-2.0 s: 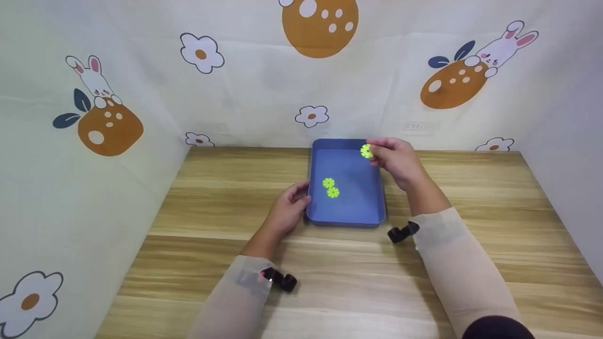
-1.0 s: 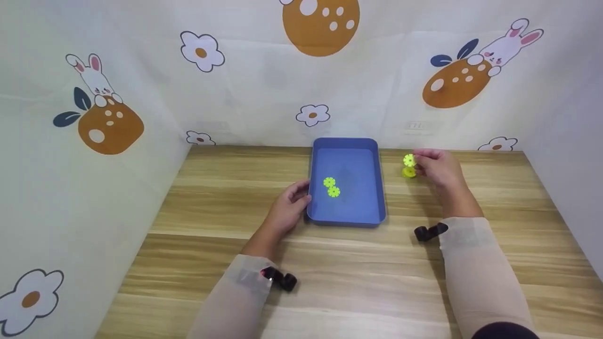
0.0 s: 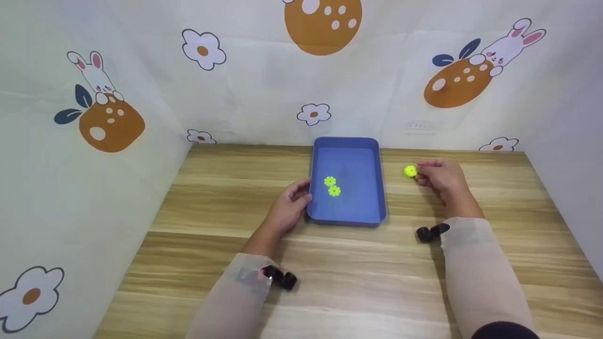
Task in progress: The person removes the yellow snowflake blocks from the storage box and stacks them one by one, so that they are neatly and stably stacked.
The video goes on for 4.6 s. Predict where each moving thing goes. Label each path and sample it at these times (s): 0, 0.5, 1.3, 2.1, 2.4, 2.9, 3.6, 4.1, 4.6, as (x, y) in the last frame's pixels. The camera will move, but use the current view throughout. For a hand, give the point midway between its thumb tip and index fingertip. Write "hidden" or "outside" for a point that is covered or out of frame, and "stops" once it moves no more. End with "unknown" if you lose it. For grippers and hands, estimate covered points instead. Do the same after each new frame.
right hand: (414, 170) (416, 161) (360, 159) (328, 167) (326, 174) (327, 181) (327, 186) stops

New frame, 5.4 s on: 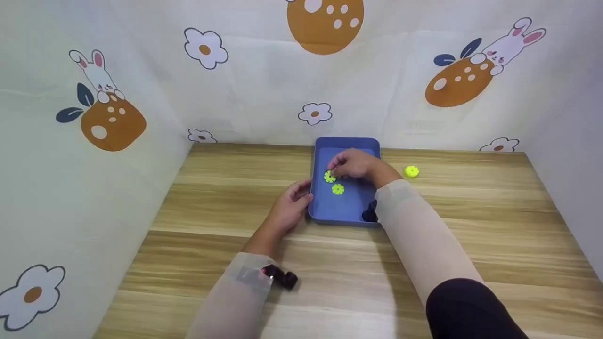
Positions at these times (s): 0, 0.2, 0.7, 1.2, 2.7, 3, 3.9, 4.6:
yellow snowflake block: (330, 176) (329, 176) (337, 156) (375, 155) (414, 167) stops
right hand: (327, 177) (327, 175) (335, 155) (373, 153) (417, 165) (417, 165) (416, 167) (403, 156)

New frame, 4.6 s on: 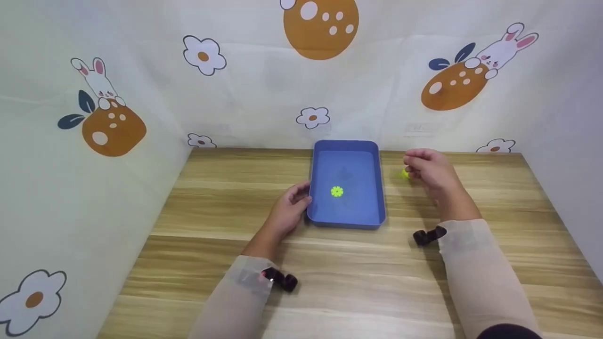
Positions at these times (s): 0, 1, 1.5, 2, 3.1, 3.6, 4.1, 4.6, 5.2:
yellow snowflake block: (336, 191) (336, 191) (336, 191) (336, 191) (336, 190) (334, 184) (334, 182) (361, 162) (396, 155)
right hand: (401, 159) (337, 162) (330, 173) (333, 188) (335, 193) (333, 185) (331, 179) (359, 161) (395, 152)

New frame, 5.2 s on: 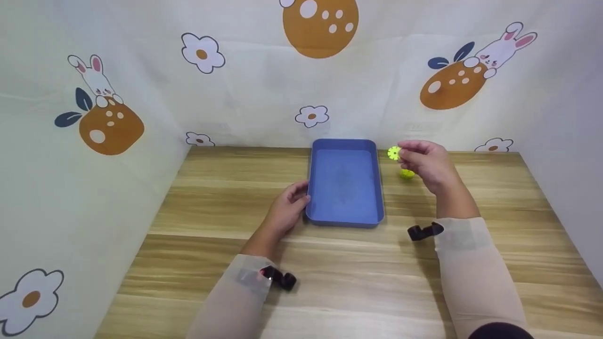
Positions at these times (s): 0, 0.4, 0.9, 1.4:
yellow snowflake block: (395, 153) (407, 160) (410, 168) (409, 171)
right hand: (394, 151) (406, 157) (412, 165) (413, 168)

